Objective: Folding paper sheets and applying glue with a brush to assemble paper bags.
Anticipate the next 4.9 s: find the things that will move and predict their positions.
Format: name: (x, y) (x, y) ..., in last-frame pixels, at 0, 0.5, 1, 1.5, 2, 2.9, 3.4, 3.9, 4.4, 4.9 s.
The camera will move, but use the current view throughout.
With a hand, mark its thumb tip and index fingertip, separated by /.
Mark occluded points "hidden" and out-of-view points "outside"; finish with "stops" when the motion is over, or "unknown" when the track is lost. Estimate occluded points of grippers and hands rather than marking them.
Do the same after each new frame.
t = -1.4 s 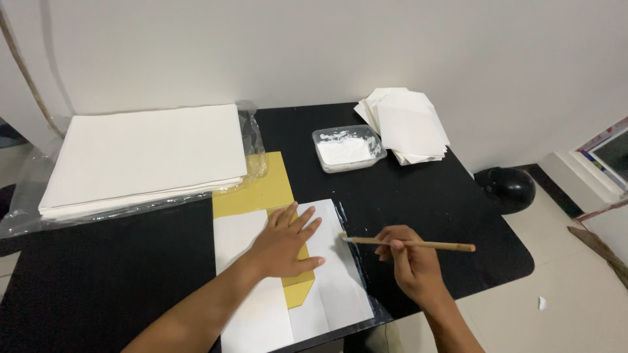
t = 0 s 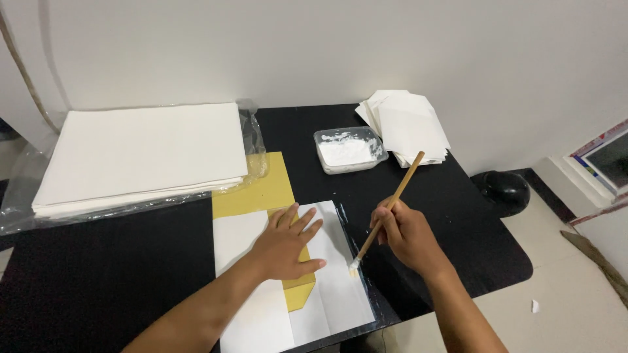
wooden-handled glue brush: (388, 209) (384, 186) (380, 182) (390, 217) (411, 259) (412, 250) (397, 218) (390, 200) (386, 201) (392, 220)
right hand: (376, 209)/(373, 221) (370, 185)/(368, 194) (368, 176)/(362, 185) (374, 212)/(369, 219) (395, 257)/(388, 264) (402, 250)/(395, 266) (383, 219)/(378, 230) (372, 197)/(369, 207) (372, 195)/(364, 202) (378, 217)/(371, 213)

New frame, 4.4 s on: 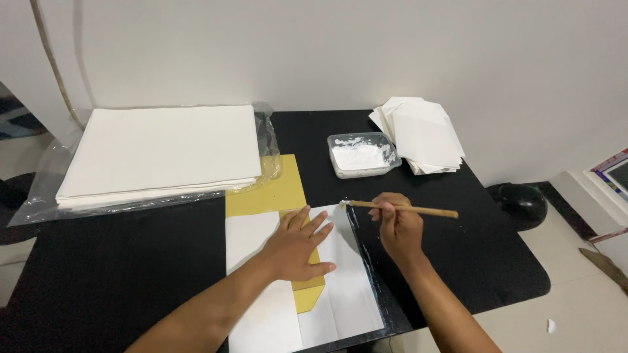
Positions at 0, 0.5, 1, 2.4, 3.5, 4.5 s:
wooden-handled glue brush: (399, 208) (405, 228) (405, 234) (433, 285) (400, 174) (400, 182)
left hand: (334, 265)/(329, 229) (334, 265)/(329, 228) (334, 266)/(329, 228) (333, 265)/(331, 224) (330, 249)/(322, 214) (334, 251)/(317, 225)
right hand: (385, 201)/(377, 208) (391, 224)/(383, 220) (388, 230)/(381, 232) (416, 281)/(402, 287) (390, 169)/(388, 165) outside/(354, 311)

